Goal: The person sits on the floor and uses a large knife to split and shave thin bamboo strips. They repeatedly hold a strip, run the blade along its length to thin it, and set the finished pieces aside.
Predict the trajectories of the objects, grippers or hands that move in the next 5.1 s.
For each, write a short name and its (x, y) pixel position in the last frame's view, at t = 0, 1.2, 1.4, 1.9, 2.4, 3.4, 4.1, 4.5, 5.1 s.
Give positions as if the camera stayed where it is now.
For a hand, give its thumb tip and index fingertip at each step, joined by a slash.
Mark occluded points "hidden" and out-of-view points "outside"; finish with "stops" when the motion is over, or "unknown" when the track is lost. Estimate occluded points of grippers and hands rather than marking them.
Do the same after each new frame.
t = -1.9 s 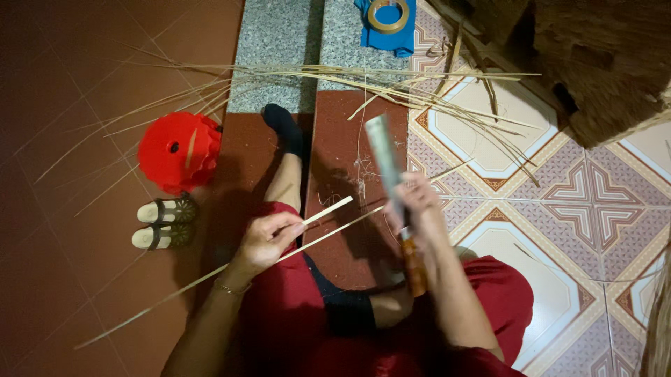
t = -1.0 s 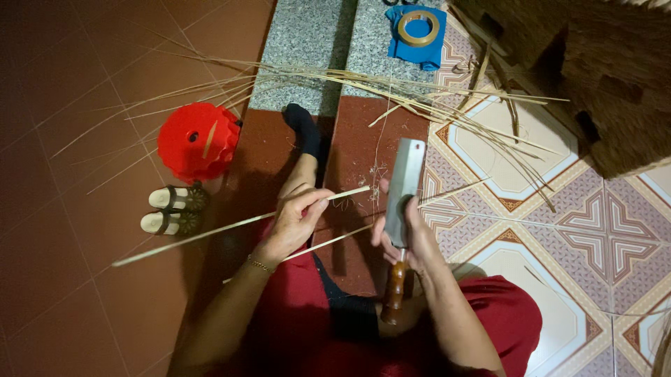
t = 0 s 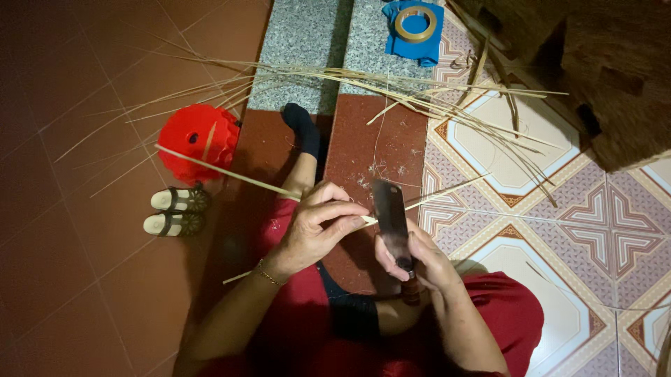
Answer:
large knife with wooden handle: (397, 239) (398, 249) (398, 249) (394, 243) (411, 242) (417, 240) (393, 238) (391, 237) (413, 237)
thin bamboo strip: (267, 186) (282, 180) (285, 180) (293, 182) (298, 193) (339, 210) (369, 229) (370, 229) (378, 220)
left hand: (361, 222)/(363, 211) (368, 234)/(368, 223) (367, 232)/(367, 224) (370, 233)/(372, 226) (360, 225)/(362, 215) (351, 216)/(352, 207) (366, 232)/(365, 227) (368, 231)/(365, 228) (362, 218)/(364, 212)
right hand: (417, 235)/(378, 229) (422, 257)/(381, 248) (421, 257)/(380, 240) (414, 253)/(380, 230) (429, 249)/(389, 220) (439, 244)/(389, 220) (407, 249)/(369, 230) (407, 247)/(373, 220) (431, 239)/(376, 212)

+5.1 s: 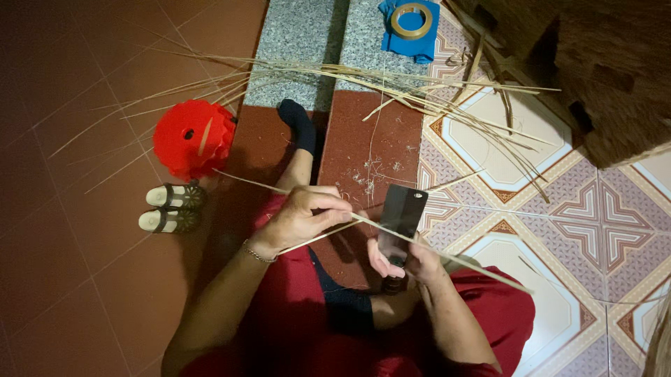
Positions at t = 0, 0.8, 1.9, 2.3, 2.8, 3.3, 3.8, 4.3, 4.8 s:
large knife with wooden handle: (398, 237) (392, 233) (360, 221) (381, 202) (420, 173) (467, 148) (507, 184) (393, 226) (363, 242)
thin bamboo strip: (365, 220) (369, 221) (353, 172) (367, 190) (362, 210) (346, 226) (343, 226) (342, 209) (326, 223)
left hand: (350, 217)/(351, 212) (356, 219)/(357, 215) (334, 241)/(343, 249) (328, 259)/(335, 270) (281, 302)/(283, 313) (254, 305)/(258, 308) (294, 280)/(300, 279) (312, 266)/(314, 266) (281, 292)/(281, 297)
right hand: (415, 238)/(363, 212) (407, 239)/(361, 215) (347, 233)/(351, 199) (366, 213)/(390, 188) (406, 176)/(431, 160) (454, 144)/(480, 139) (533, 167)/(504, 162) (388, 205)/(383, 204) (360, 230)/(349, 221)

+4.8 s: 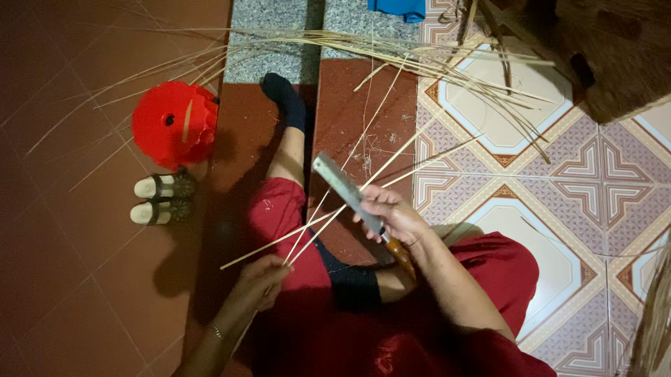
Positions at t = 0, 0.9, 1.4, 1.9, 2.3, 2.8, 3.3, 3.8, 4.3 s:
large knife with wooden handle: (366, 213) (494, 248) (644, 337) (623, 306) (437, 241) (339, 227) (366, 210) (377, 203) (391, 198)
thin bamboo strip: (325, 197) (288, 167) (302, 187) (317, 209) (410, 161) (429, 120) (391, 167) (347, 191) (298, 216)
thin split bamboo strip: (351, 200) (403, 235) hidden hidden hidden hidden hidden hidden hidden
left hand: (286, 269)/(287, 274) (233, 260)/(235, 258) unknown
right hand: (362, 201)/(349, 192) (509, 238)/(498, 227) outside outside (444, 226)/(432, 206) (337, 209)/(330, 200) (366, 195)/(362, 186) (378, 190)/(377, 181) (394, 181)/(394, 172)

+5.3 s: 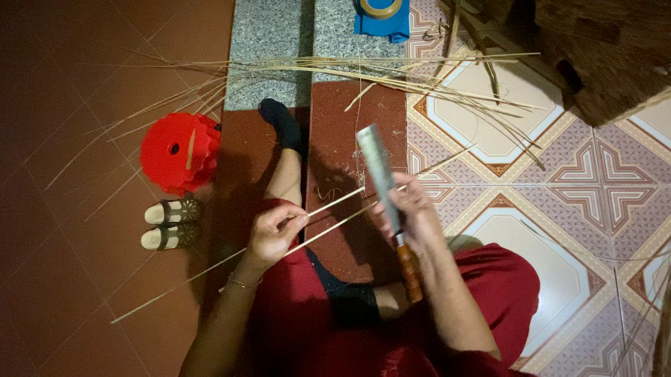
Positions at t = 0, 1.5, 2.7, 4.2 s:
large knife with wooden handle: (389, 209) (391, 224) (406, 215) (415, 239)
thin bamboo strip: (243, 251) (245, 244) (207, 165) (279, 195)
left hand: (307, 217)/(308, 216) (320, 204)/(321, 202) (190, 162)/(188, 161) (378, 200)/(376, 196)
right hand: (391, 190)/(387, 179) (396, 209)/(370, 174) (421, 173)/(383, 193) (432, 229)/(395, 195)

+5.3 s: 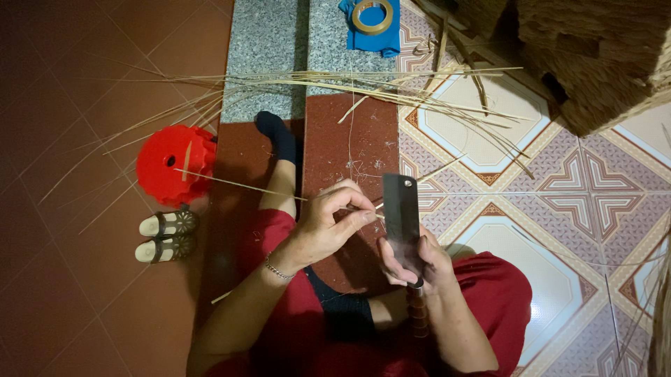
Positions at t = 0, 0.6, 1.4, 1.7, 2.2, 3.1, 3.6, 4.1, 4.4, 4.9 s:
large knife with wooden handle: (408, 251) (404, 252) (399, 253) (396, 251) (391, 246) (384, 242) (382, 243) (379, 238) (387, 236) (379, 239)
thin bamboo strip: (279, 194) (276, 193) (283, 195) (286, 196) (281, 202) (272, 197) (257, 193) (264, 211) (258, 212) (280, 218)
left hand: (374, 216)/(369, 211) (373, 217)/(369, 214) (368, 217)/(365, 216) (367, 218)/(363, 217) (365, 216)/(362, 213) (349, 214)/(349, 214) (350, 218)/(349, 219) (353, 218)/(352, 215) (350, 217)/(351, 216) (359, 219)/(357, 218)
right hand: (429, 240)/(384, 218) (424, 240)/(381, 218) (419, 238)/(377, 216) (415, 236)/(375, 214) (408, 232)/(372, 205) (400, 228)/(359, 236) (397, 229)/(357, 222) (394, 226)/(363, 207) (403, 226)/(358, 213) (394, 224)/(364, 213)

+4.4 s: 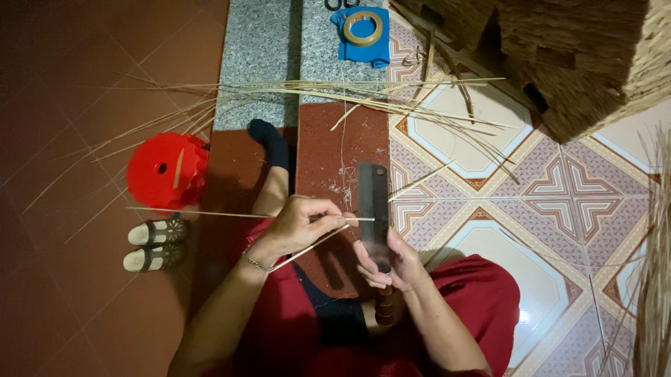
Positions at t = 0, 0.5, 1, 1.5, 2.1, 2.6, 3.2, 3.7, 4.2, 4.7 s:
large knife with wooden handle: (379, 239) (371, 241) (379, 242) (374, 255) (362, 312) (352, 361) (441, 252) (450, 224) (452, 207) (468, 229)
thin bamboo strip: (252, 216) (274, 221) (270, 221) (286, 231) (262, 280) (275, 271) (315, 264) (317, 242) (323, 234) (322, 223)
left hand: (343, 220)/(344, 220) (351, 222)/(349, 222) (343, 224)/(341, 224) (340, 246)/(339, 244) (311, 342)/(309, 331) (307, 313)/(308, 304) (334, 278)/(334, 273) (331, 254)/(328, 251) (327, 237)/(325, 232) (325, 226)/(326, 222)
right hand: (394, 228)/(350, 217) (386, 226)/(356, 217) (397, 225)/(351, 222) (399, 249)/(356, 248) outside/(355, 373) (409, 366)/(395, 371) (474, 248)/(416, 265) (480, 213)/(435, 213) (474, 194)/(440, 190) (455, 223)/(413, 210)

